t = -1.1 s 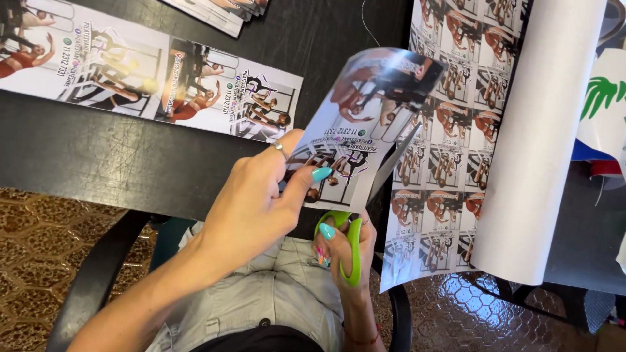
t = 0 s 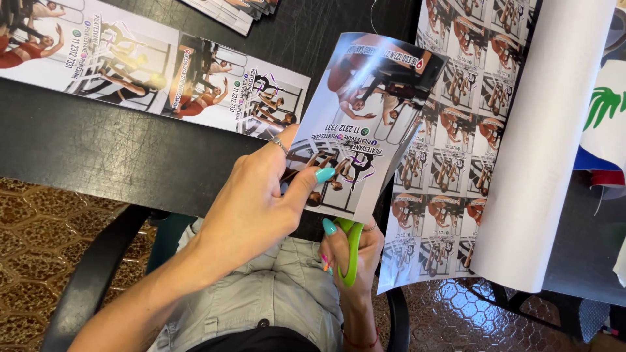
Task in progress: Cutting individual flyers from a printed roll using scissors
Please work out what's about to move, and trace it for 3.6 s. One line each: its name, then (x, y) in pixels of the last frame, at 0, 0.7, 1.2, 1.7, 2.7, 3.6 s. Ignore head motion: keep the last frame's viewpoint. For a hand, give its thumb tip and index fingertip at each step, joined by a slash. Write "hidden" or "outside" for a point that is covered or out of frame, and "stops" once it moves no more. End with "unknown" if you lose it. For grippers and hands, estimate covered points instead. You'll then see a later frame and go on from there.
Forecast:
glossy pilates flyer: (362, 125) (356, 128) (361, 142) (358, 162) (360, 158) (288, 116)
green-handled scissors: (356, 227) (347, 232) (353, 241) (394, 194) (390, 200) (379, 197)
left hand: (312, 171)/(328, 131) (305, 174)/(324, 118) (306, 184)/(337, 134) (316, 194)/(339, 152) (315, 192)/(337, 151) (296, 152)/(295, 147)
right hand: (327, 222)/(329, 218) (323, 221)/(317, 228) (324, 224)/(328, 202) (356, 225)/(362, 200) (342, 208)/(338, 197) (393, 220)/(350, 190)

